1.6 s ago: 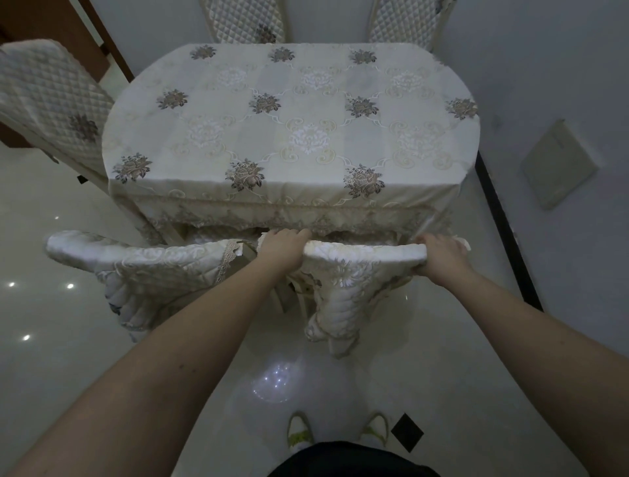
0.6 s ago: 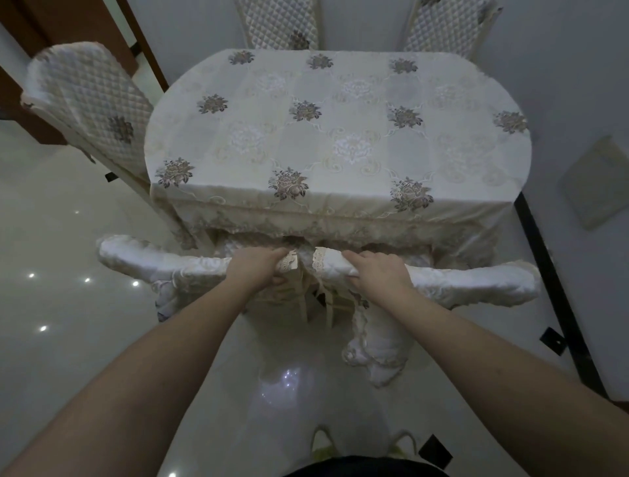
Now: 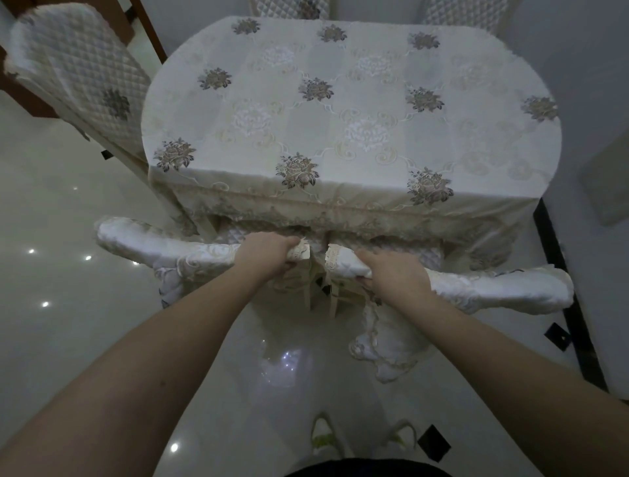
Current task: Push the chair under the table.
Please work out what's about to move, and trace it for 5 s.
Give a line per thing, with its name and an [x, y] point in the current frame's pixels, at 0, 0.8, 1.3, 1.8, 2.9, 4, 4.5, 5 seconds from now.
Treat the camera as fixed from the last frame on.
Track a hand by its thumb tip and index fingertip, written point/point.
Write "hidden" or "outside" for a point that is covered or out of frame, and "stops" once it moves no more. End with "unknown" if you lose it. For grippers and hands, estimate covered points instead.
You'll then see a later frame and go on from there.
chair with quilted cream cover: [432, 295] [432, 300] [439, 313] [434, 329] [604, 422] hidden hidden hidden
chair with quilted cream cover: [201, 266] [202, 261] [199, 259] [207, 269] [221, 226] stops
left hand: [295, 258]/[296, 234] [295, 260]/[292, 235] [293, 273]/[291, 245] [341, 280]/[336, 247] outside outside outside outside
right hand: [356, 271]/[356, 244] [355, 268]/[356, 245] [361, 274]/[367, 241] [414, 294]/[424, 267] outside outside outside outside

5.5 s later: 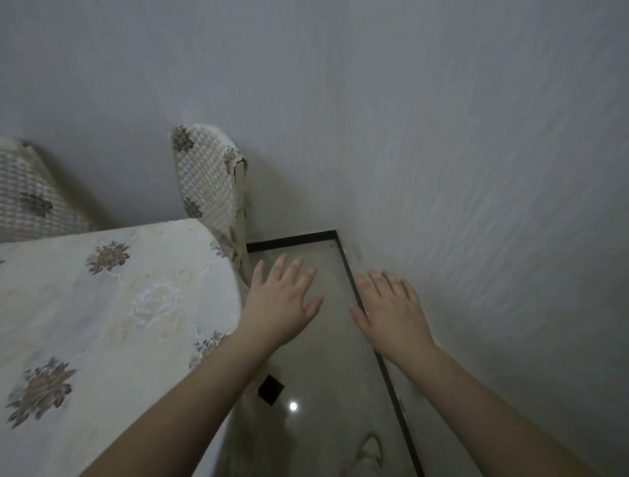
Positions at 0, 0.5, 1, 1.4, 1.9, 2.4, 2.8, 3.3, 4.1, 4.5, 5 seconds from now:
chair with quilted cream cover: [211, 192] [211, 192] [211, 192] [211, 192] [211, 192] [211, 192] [214, 180] [205, 181] [171, 186] [153, 188] [159, 187]
left hand: [322, 293]/[314, 261] [307, 208]/[298, 193] [254, 155]/[245, 148] [234, 137]/[226, 131] [219, 123]/[207, 122] [209, 137]/[195, 137] [207, 135]/[192, 139] [232, 149]/[209, 149] [196, 150]/[176, 150] [179, 147]/[158, 152] [127, 146]/[113, 135]
right hand: [354, 304]/[364, 283] [336, 200]/[340, 183] [280, 159]/[284, 152] [259, 132]/[261, 127] [227, 110]/[223, 101] [196, 123]/[190, 115] [192, 133]/[188, 124] [188, 137]/[178, 127] [148, 142]/[132, 133] [122, 144]/[106, 137] [155, 148]/[147, 136]

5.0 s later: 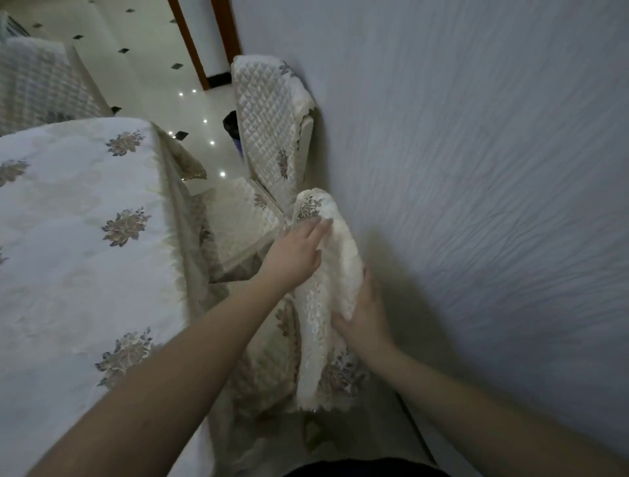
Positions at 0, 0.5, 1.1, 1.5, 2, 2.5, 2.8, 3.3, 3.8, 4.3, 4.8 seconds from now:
chair with quilted cream cover: [319, 305] [316, 294] [297, 286] [287, 283] [278, 289] [283, 287] [282, 293] [289, 293] [290, 288] [289, 292] [290, 293]
left hand: [318, 252]/[326, 219] [324, 240]/[337, 217] [296, 229]/[305, 202] [278, 229]/[286, 200] [271, 239]/[279, 209] [282, 238]/[289, 197] [287, 244]/[295, 202] [295, 240]/[301, 202] [294, 238]/[301, 200] [269, 271]/[262, 241] [210, 406]/[178, 369]
right hand: [327, 311]/[362, 265] [332, 313]/[370, 264] [325, 295]/[344, 244] [308, 290]/[324, 239] [299, 305]/[316, 253] [310, 294]/[327, 244] [308, 300]/[323, 248] [312, 298]/[326, 244] [314, 296]/[327, 241] [328, 289]/[330, 250] [296, 345]/[286, 311]

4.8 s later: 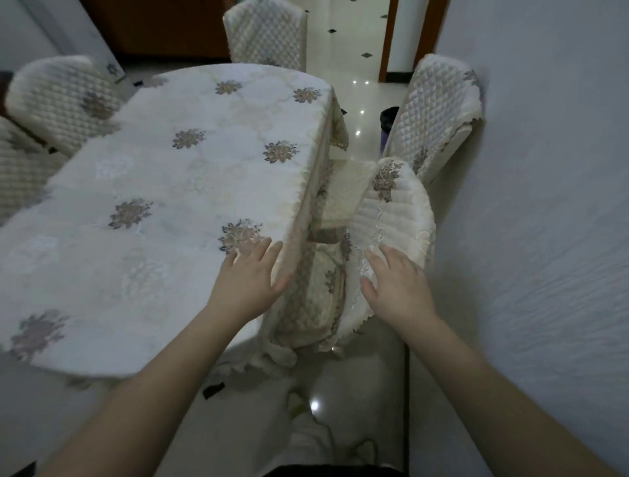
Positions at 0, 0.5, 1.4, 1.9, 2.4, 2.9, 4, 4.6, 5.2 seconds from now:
left hand: [291, 270]/[280, 242] [87, 371]/[87, 332] outside outside outside outside outside outside outside
right hand: [363, 276]/[368, 251] [189, 324]/[206, 299] outside outside outside outside outside outside [8, 36]/[27, 37]

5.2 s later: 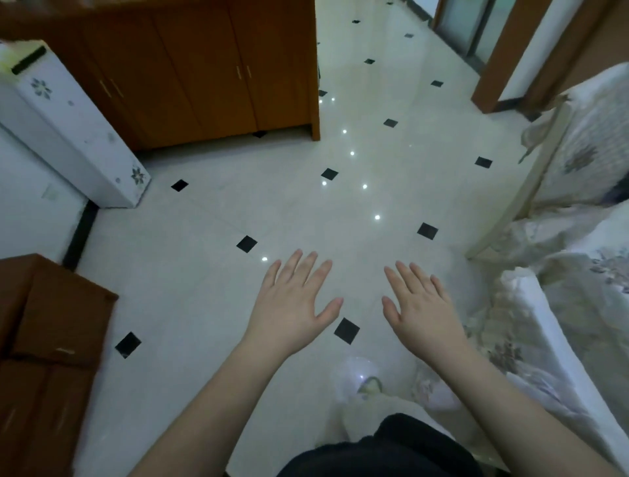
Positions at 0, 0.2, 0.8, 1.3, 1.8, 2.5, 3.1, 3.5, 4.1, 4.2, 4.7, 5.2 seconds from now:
left hand: [338, 296]/[328, 256] [363, 223]/[357, 195] [406, 97]/[404, 89] [445, 43]/[448, 40] [517, 5]/[522, 4] outside outside outside outside outside outside outside
right hand: [387, 296]/[391, 269] [401, 234]/[407, 222] [431, 112]/[435, 112] [464, 60]/[471, 65] [538, 24]/[545, 31] outside outside outside outside outside outside outside

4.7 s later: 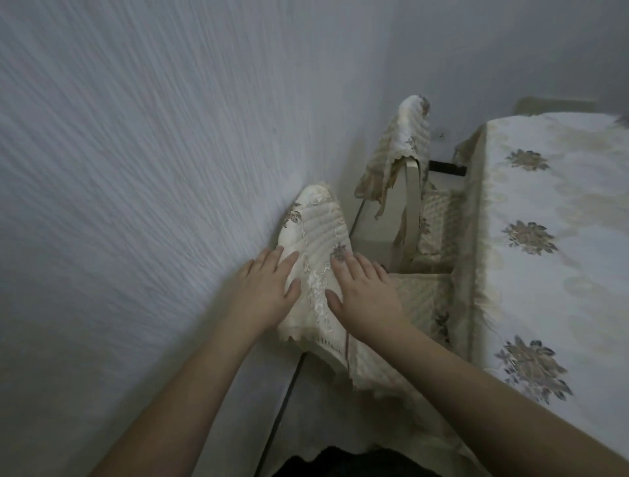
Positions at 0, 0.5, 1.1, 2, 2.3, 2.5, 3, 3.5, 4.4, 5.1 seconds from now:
chair with quilted cream cover: [319, 275] [331, 276] [333, 280] [361, 259] [365, 258] [365, 261] [377, 259] [387, 262] stops
left hand: [300, 277]/[295, 249] [304, 225]/[294, 201] [309, 222]/[300, 193] [350, 193]/[344, 165] [356, 189]/[346, 167] [355, 196]/[356, 182] [369, 191]/[367, 175] [381, 195]/[376, 177] [389, 196]/[382, 175] [388, 215]/[381, 185]
right hand: [328, 288]/[336, 257] [282, 274]/[313, 251] [280, 288]/[308, 248] [314, 251]/[344, 221] [320, 250]/[350, 218] [321, 255]/[352, 224] [337, 248]/[364, 218] [352, 254]/[378, 220] [362, 254]/[386, 222] [366, 272]/[390, 250]

